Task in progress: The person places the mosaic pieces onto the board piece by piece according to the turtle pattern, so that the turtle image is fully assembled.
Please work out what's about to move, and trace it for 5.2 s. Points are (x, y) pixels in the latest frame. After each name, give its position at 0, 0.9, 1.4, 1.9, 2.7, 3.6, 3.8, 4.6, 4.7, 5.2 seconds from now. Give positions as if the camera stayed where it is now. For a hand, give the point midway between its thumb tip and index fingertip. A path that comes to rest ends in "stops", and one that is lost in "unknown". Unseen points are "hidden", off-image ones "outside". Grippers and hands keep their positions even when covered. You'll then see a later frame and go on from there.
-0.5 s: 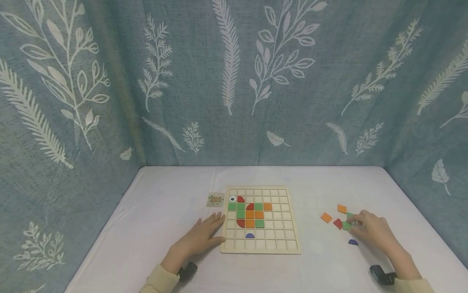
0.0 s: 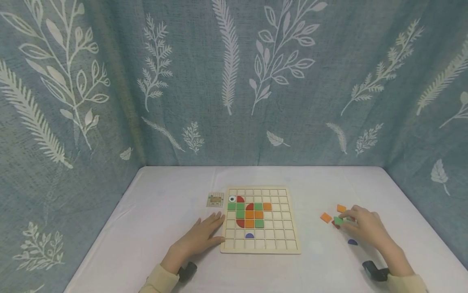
green square tile: (338, 221) (310, 215) (296, 212) (281, 213) (268, 214) stops
right hand: (328, 219) (300, 212) (287, 211) (271, 212) (258, 212) (258, 212) (260, 212) (285, 206) (290, 205) (316, 204)

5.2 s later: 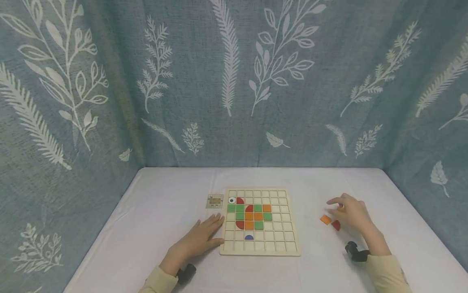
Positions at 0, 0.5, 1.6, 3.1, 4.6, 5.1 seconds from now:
orange square tile: (341, 209) (341, 210) (321, 210) (270, 222) stops
right hand: (316, 205) (330, 209) (312, 208) (261, 221) (271, 221) (293, 217)

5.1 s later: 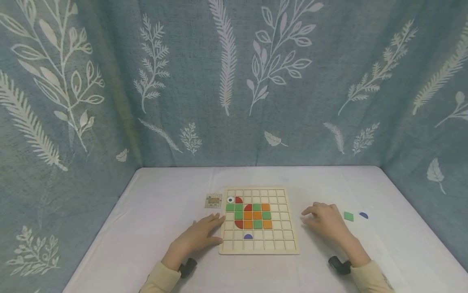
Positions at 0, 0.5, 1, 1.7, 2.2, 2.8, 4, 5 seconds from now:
red quarter-circle tile: (335, 223) (335, 223) (334, 222) (329, 219) (313, 212) (289, 209) (274, 206) (274, 208)
right hand: (292, 216) (311, 216) (321, 219) (315, 217) (300, 210) (275, 207) (260, 205) (272, 204)

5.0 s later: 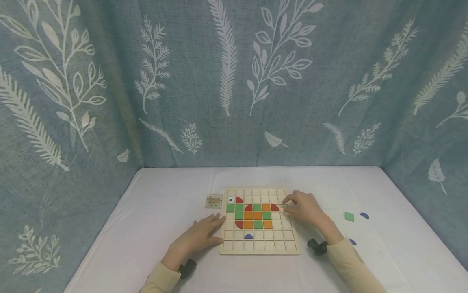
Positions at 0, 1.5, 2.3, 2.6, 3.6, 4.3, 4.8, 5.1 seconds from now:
orange square tile: hidden (325, 217) (301, 211) (293, 212) (276, 215) stops
right hand: (273, 205) (315, 216) (292, 210) (283, 210) (267, 214) (269, 214) (283, 212) (296, 210)

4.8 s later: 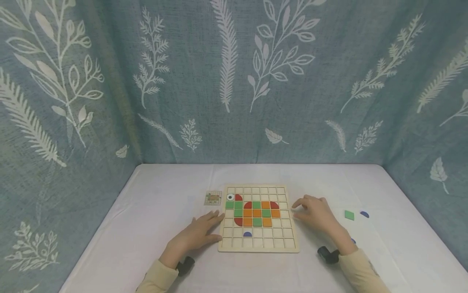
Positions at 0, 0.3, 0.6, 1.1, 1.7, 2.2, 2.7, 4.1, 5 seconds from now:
green square tile: (349, 215) (349, 215) (349, 215) (350, 215) (350, 215) (348, 216) (332, 214) (285, 217) (276, 222)
right hand: (282, 209) (296, 208) (312, 209) (332, 214) (341, 214) (339, 214) (323, 212) (277, 215) (268, 220)

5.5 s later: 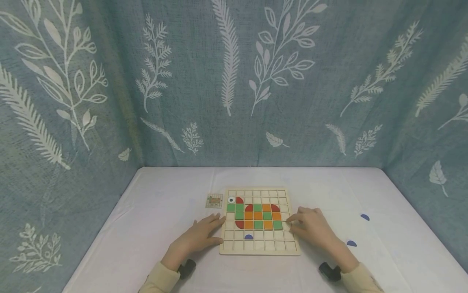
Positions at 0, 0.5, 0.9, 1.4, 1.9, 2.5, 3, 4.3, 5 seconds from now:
blue semicircle tile: (352, 243) (352, 243) (352, 243) (352, 243) (352, 243) (346, 241) (321, 235) (275, 233) (269, 236)
right hand: (278, 224) (299, 225) (318, 229) (337, 237) (340, 242) (334, 239) (311, 232) (266, 231) (259, 234)

